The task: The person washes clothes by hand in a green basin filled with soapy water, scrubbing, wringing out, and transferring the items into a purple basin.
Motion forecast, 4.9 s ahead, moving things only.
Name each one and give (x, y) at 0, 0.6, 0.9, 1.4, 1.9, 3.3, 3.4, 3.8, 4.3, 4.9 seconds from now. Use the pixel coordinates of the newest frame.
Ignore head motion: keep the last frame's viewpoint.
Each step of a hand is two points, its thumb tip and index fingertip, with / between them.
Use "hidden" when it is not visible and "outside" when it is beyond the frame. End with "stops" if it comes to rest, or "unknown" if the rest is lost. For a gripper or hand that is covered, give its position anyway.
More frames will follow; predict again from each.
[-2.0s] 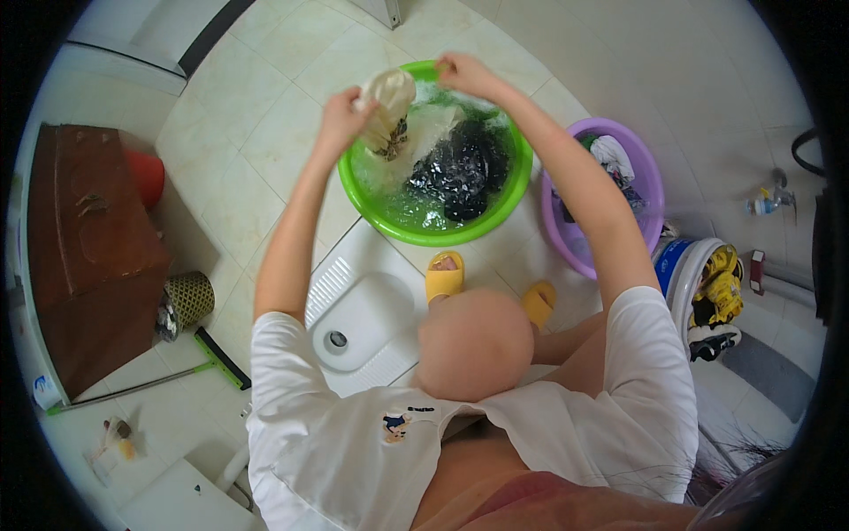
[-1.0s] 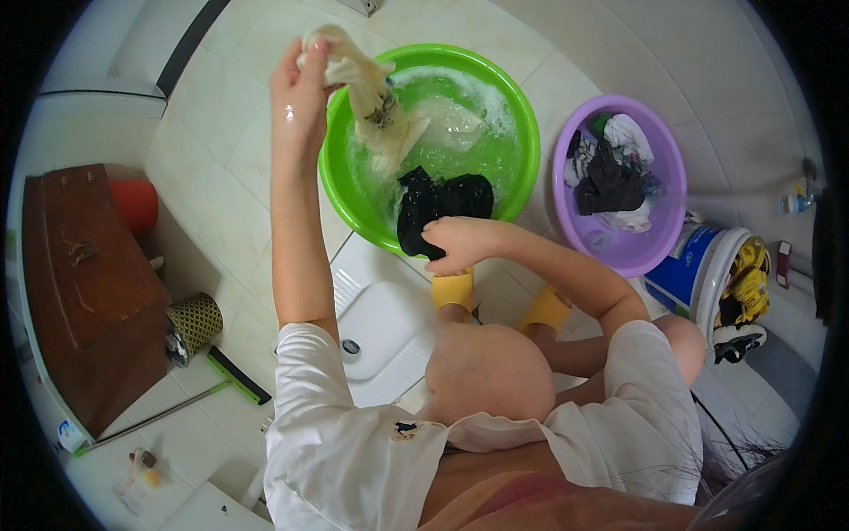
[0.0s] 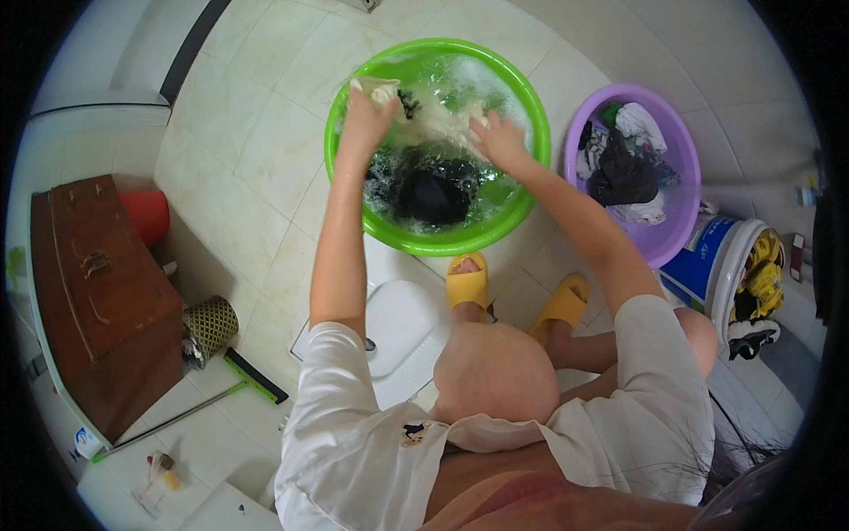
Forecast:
cream printed T-shirt: (422, 117) (434, 135) (427, 143) (433, 146) (420, 153) (444, 129) (444, 134) (447, 128) (441, 138) (460, 176)
left hand: (387, 99)/(360, 95) (429, 123)/(449, 126) (417, 107)/(440, 104) (395, 159)/(379, 152) (403, 133)/(418, 126) (414, 123)/(431, 114) (410, 135)/(423, 129) (423, 140)/(428, 137) (474, 156)/(471, 152) (419, 127)/(423, 133)
right hand: (479, 140)/(475, 120) (433, 137)/(432, 126) (432, 140)/(441, 129) (467, 150)/(464, 133) (401, 188)/(409, 179) (476, 105)/(486, 101) (480, 116)/(489, 105) (469, 127)/(473, 121) (473, 102)/(467, 132) (469, 135)/(473, 126)

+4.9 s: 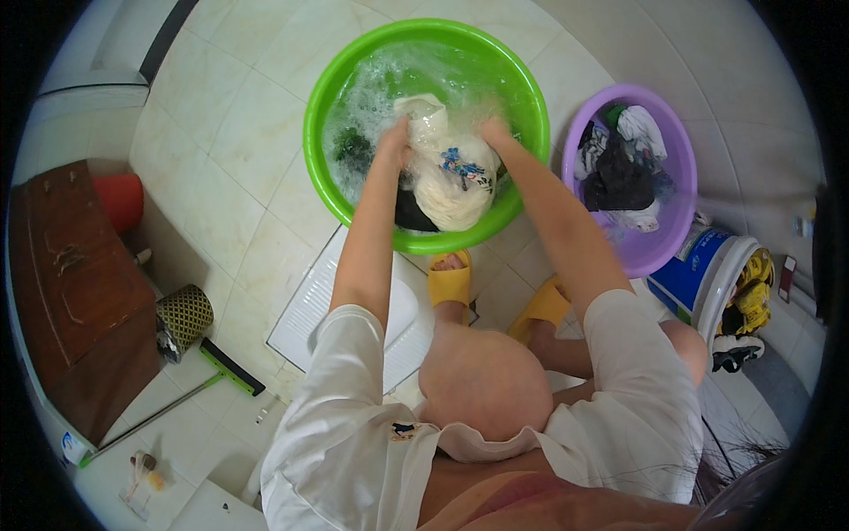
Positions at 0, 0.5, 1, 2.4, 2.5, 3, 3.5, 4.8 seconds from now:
cream printed T-shirt: (448, 166) (419, 143) (452, 157) (363, 2) (399, 31) (426, 100) (440, 101) outside
left hand: (409, 112)/(413, 119) (435, 111)/(436, 104) (412, 114)/(397, 99) outside (282, 3)/outside (420, 145)/(415, 139) (406, 173)/(400, 156) unknown
right hand: (461, 124)/(466, 115) (417, 141)/(425, 131) (456, 98)/(462, 85) unknown

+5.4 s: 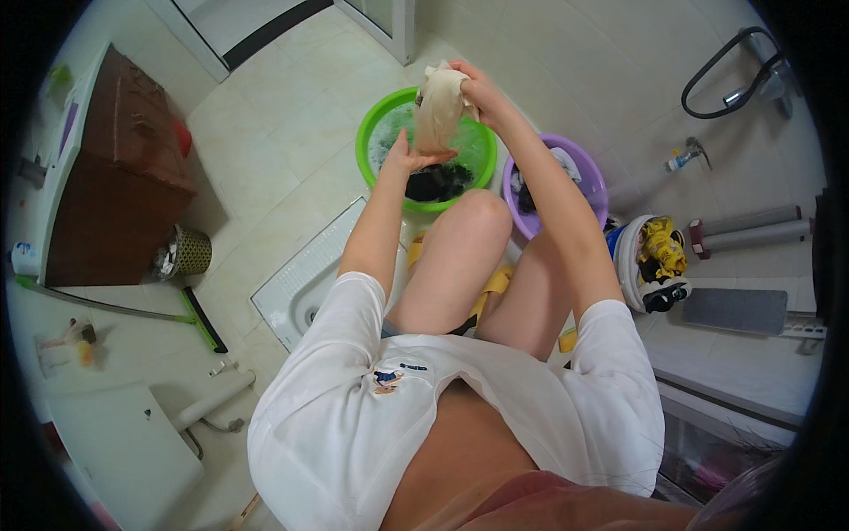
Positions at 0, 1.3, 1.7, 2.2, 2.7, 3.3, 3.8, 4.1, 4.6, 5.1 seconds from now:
cream printed T-shirt: (439, 106) (450, 100) (457, 105) (444, 126) (457, 98) (438, 112) (443, 133) (452, 124) (566, 141) (544, 149)
black garment: (438, 182) (438, 182) (438, 182) (438, 182) (438, 182) (438, 182) (438, 182) (438, 182) (438, 182) (414, 177)
left hand: (406, 125)/(436, 139) (423, 102)/(441, 98) (440, 101)/(444, 104) (459, 136)/(440, 114) (429, 98)/(465, 99) (435, 86)/(420, 92) (451, 126)/(439, 120) (430, 111)/(436, 116) (389, 171)/(379, 168) (419, 201)/(411, 184)
right hand: (450, 86)/(438, 69) (480, 84)/(448, 86) (469, 60)/(450, 69) (439, 87)/(458, 97) (488, 65)/(461, 67) (457, 91)/(453, 97) (444, 114)/(449, 118) (467, 83)/(472, 85) (551, 106)/(560, 101) (437, 178)/(434, 159)

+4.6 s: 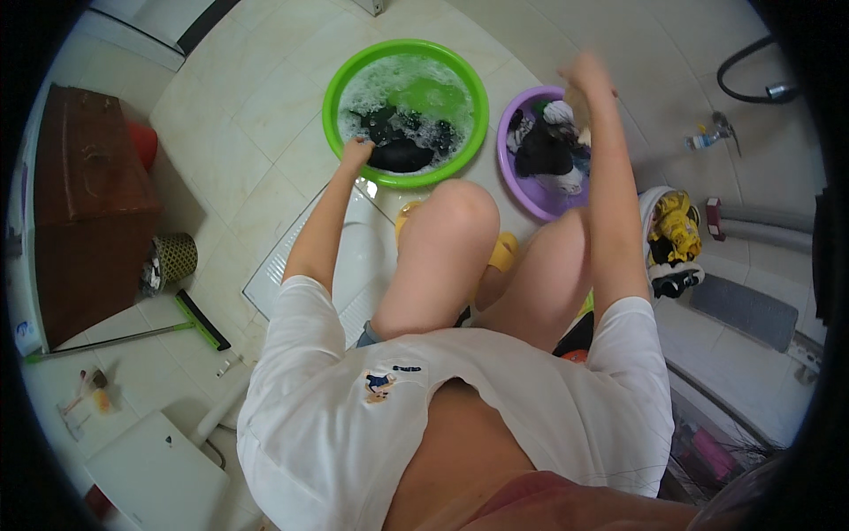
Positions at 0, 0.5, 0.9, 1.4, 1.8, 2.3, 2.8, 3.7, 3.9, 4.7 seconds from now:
cream printed T-shirt: (578, 109) (571, 132) stops
black garment: (402, 143) (403, 145) (406, 146) (403, 133) (407, 112) (423, 124) (421, 142) (414, 110) (405, 125) (393, 140)
left hand: (374, 141)/(363, 137) (411, 168)/(401, 149) (389, 144)/(384, 145) (384, 112)/(402, 113) (354, 124)/(353, 124) (397, 166)/(393, 167) (394, 126)/(389, 122) (418, 105)/(415, 104) (425, 134)/(418, 128) (403, 159)/(387, 152)
right hand: (559, 64)/(570, 58) (429, 141)/(424, 120) (431, 113)/(437, 115) (411, 132)/(410, 127) (471, 109)/(474, 102) (417, 124)/(415, 110) (438, 123)/(440, 113) (459, 63)/(455, 61) (463, 105)/(468, 96) (427, 146)/(438, 139)

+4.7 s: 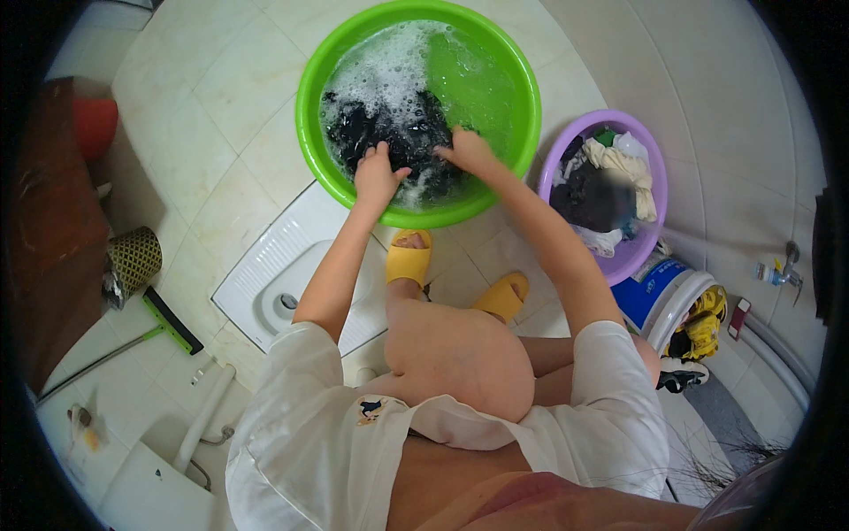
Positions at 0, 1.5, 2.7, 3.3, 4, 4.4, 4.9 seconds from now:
black garment: (395, 139) (426, 111) outside (423, 86) (423, 127) (435, 52) (421, 51)
left hand: (406, 165)/(386, 153) (423, 153)/(424, 145) unknown
right hand: (440, 147)/(457, 138) (465, 140)/(466, 130) unknown

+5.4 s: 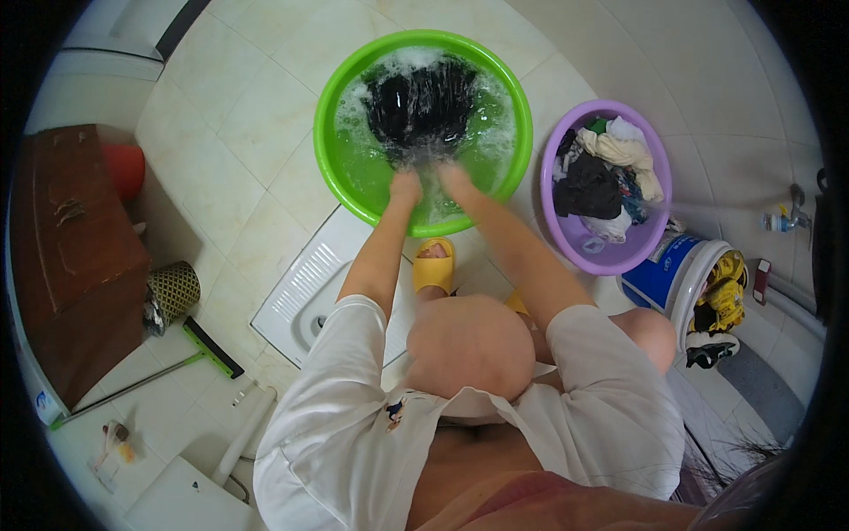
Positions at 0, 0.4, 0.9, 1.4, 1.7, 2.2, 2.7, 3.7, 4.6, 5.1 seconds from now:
black garment: (421, 113) (422, 139) (455, 65) (364, 61) (388, 98) (465, 73) (506, 69) (475, 85) (498, 152) (611, 122)
left hand: (415, 185)/(410, 173) (426, 166)/(420, 162) unknown
right hand: (436, 169)/(434, 166) (439, 158)/(420, 139) (421, 136)/(469, 61) (464, 31)/outside (424, 46)/outside (540, 97)/(526, 68) (639, 65)/(541, 20) (548, 34)/(526, 38) (478, 73)/(457, 91) (662, 81)/(639, 77)

